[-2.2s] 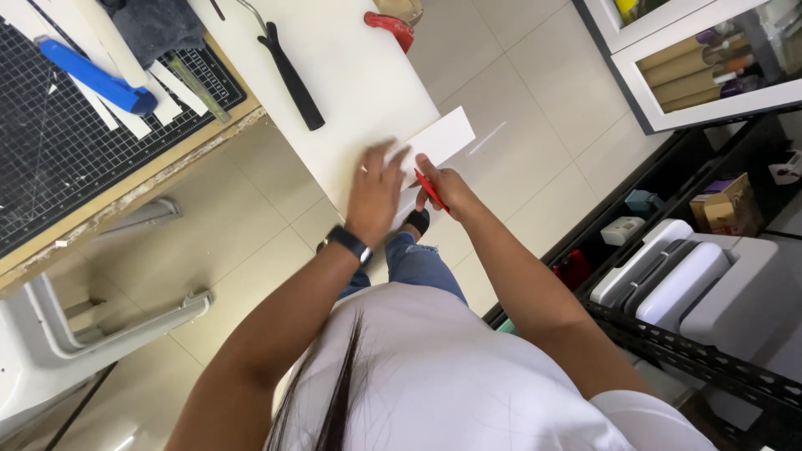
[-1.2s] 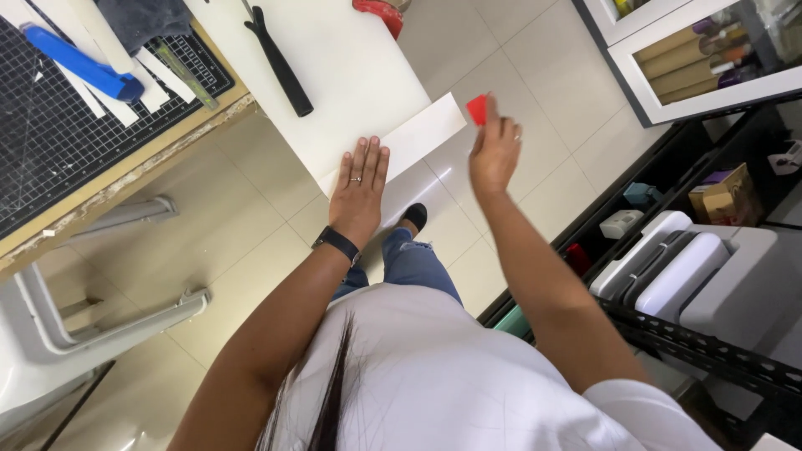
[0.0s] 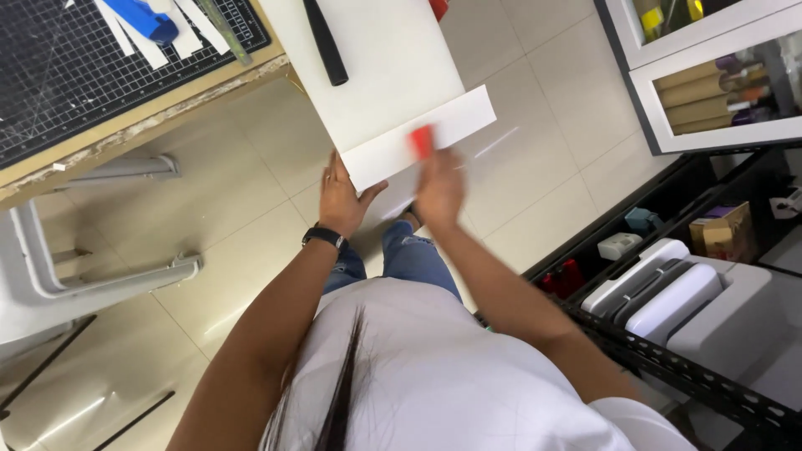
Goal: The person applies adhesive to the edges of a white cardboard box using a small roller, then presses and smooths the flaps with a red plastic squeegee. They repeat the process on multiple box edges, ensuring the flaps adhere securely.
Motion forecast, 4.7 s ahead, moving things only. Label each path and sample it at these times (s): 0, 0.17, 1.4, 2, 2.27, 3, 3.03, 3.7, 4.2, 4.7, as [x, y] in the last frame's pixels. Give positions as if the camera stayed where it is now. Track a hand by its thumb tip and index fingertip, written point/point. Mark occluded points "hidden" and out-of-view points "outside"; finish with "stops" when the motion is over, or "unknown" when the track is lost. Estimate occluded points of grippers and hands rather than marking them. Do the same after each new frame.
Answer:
white cardboard box: [417, 138] [419, 137] [414, 138] [419, 135] [418, 137] [419, 141] [420, 140] [416, 141] [402, 148] [403, 142]
red plastic squeegee: [422, 143] [374, 160] [368, 179] [356, 191] [357, 192] [368, 175] [370, 173] [493, 107] [456, 129] [459, 139]
left hand: [383, 183]/[331, 144] [383, 183]/[342, 150] [376, 200]/[341, 155] [382, 184]/[351, 154] [383, 185]/[351, 154] [382, 190]/[362, 161] [382, 190]/[359, 161] [377, 190]/[353, 169] [361, 195]/[333, 169] [362, 194]/[336, 169]
right hand: [429, 164]/[433, 134] [387, 181]/[377, 151] [382, 179]/[362, 164] [370, 182]/[351, 181] [373, 184]/[353, 184] [386, 186]/[378, 162] [389, 184]/[380, 160] [485, 129]/[498, 111] [460, 144]/[463, 123] [468, 146]/[472, 134]

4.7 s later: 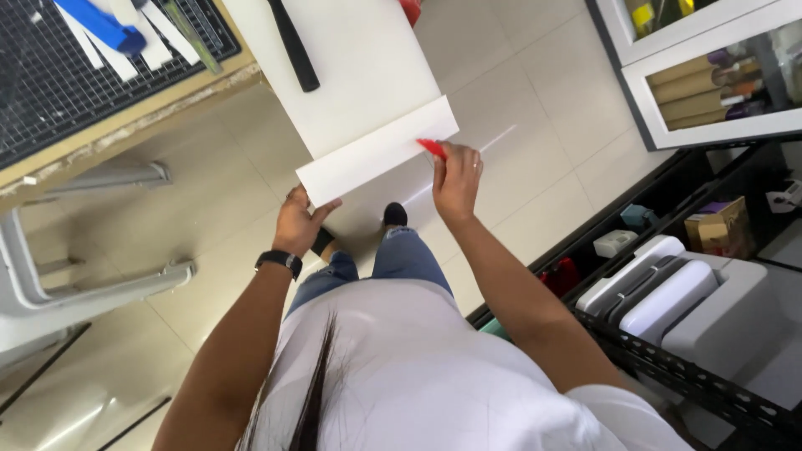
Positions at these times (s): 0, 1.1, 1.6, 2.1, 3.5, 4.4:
white cardboard box: [377, 152] [378, 153] [380, 157] [379, 164] [400, 149] [385, 152]
red plastic squeegee: [432, 148] [442, 128] [421, 130] [379, 152] [341, 186] [366, 156]
left hand: [337, 205]/[311, 180] [403, 167]/[400, 154] [383, 177]/[375, 164] [366, 186]/[286, 190] [380, 183]/[328, 175] [379, 183]/[327, 177]
right hand: [442, 155]/[445, 143] [454, 127]/[446, 124] [433, 129]/[420, 124] [388, 157]/[375, 145] [354, 182]/[339, 176] [383, 156]/[371, 146]

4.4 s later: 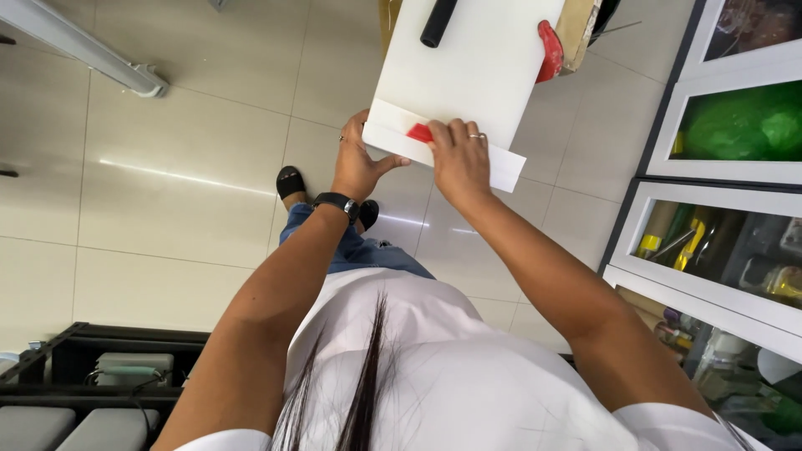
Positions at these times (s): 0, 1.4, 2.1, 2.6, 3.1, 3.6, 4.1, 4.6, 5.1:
red plastic squeegee: [421, 133] [405, 142] [381, 126] [377, 121] [497, 184] [530, 191] [496, 169] [415, 144] [414, 138]
left hand: [410, 162]/[376, 117] [390, 160]/[380, 130] [384, 151]/[377, 134] [372, 149]/[376, 132] [392, 160]/[380, 132] [390, 157]/[382, 125] [391, 156]/[383, 120] [385, 152]/[380, 120] [378, 153]/[380, 123]
right hand: [433, 146]/[433, 129] [407, 161]/[424, 134] [382, 147]/[406, 125] [374, 140]/[402, 124] [481, 194]/[501, 187] [503, 201]/[529, 193] [486, 189]/[513, 171] [415, 161]/[436, 145] [397, 154]/[419, 136]

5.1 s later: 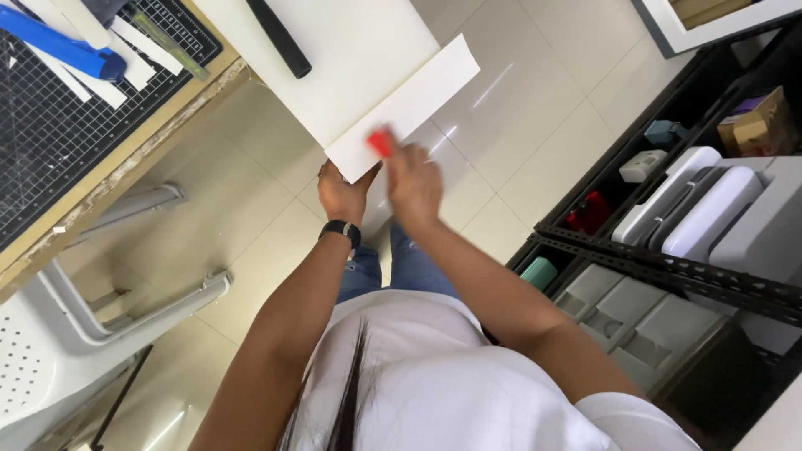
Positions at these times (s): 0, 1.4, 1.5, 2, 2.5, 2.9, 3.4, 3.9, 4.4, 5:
white cardboard box: [402, 109] [381, 123] [388, 129] [392, 119] [394, 122] stops
red plastic squeegee: [381, 143] [429, 91] [456, 57] [440, 68] [456, 96] [438, 78] [406, 106] [446, 87] [431, 94] [428, 82]
left hand: [372, 170]/[349, 153] [369, 179]/[342, 170] [370, 180]/[342, 171] [450, 120]/[443, 103] [443, 111]/[437, 96] [437, 119]/[425, 103] [441, 116]/[408, 91] [421, 131]/[409, 118] [409, 141]/[393, 129] [399, 149]/[383, 138]
right hand: [385, 165]/[382, 137] [467, 90]/[451, 67] [476, 64]/[465, 37] [474, 61]/[455, 51] [481, 71]/[467, 70] [466, 61]/[449, 58] [433, 94]/[417, 86] [469, 77]/[455, 74] [454, 85]/[439, 81] [452, 85]/[434, 73]

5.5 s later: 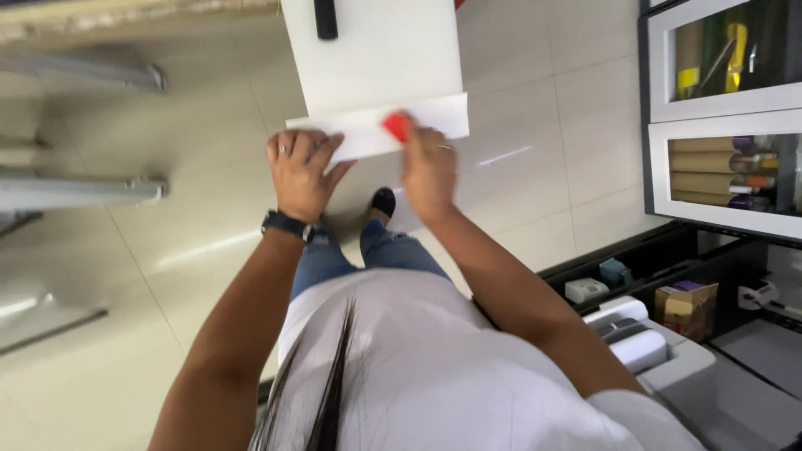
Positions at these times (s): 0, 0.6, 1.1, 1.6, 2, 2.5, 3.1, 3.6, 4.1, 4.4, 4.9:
white cardboard box: [377, 129] [376, 130] [379, 127] [445, 182] [344, 156] [320, 205] [371, 126] [375, 129] [396, 125] [400, 126] [402, 135]
red plastic squeegee: [397, 127] [499, 103] [401, 7] stops
left hand: [353, 157]/[340, 137] [349, 157]/[343, 134] [317, 181]/[314, 141] [380, 220]/[372, 197] [236, 239]/[234, 177] [323, 223]/[323, 213] [363, 119]/[362, 128] [368, 119]/[354, 135] [405, 111]/[363, 134] [407, 116]/[367, 127] [408, 127]/[379, 131]
right hand: [409, 146]/[409, 117] [491, 114]/[509, 86] [468, 47]/[495, 11] [501, 224]/[507, 213] [527, 168]/[536, 147] [373, 213]/[345, 199] outside outside outside outside outside

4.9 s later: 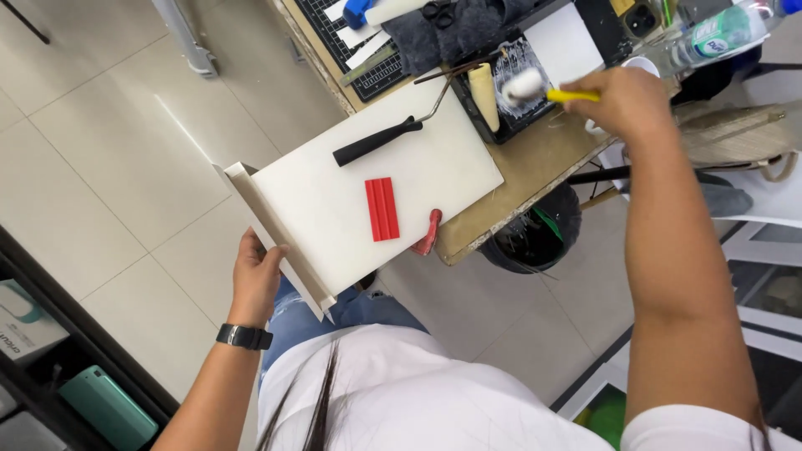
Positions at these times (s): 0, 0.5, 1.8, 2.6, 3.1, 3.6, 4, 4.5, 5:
white cardboard box: [276, 243] [273, 240] [267, 239] [265, 234] stops
small roller with yellow handle: [555, 94] [511, 152] [300, 214] [354, 219] [338, 316] [314, 333] [323, 351] [334, 348] [263, 273]
left hand: [282, 245]/[274, 223] [269, 232]/[266, 223] [267, 233]/[267, 232] stops
right hand: [564, 104]/[566, 89] [519, 184]/[530, 163] [298, 250]/[330, 233] [355, 251]/[370, 248] [355, 346]/[360, 322] [334, 358]/[328, 335] [341, 369]/[336, 347] [352, 377]/[349, 354] [287, 302]/[284, 278]

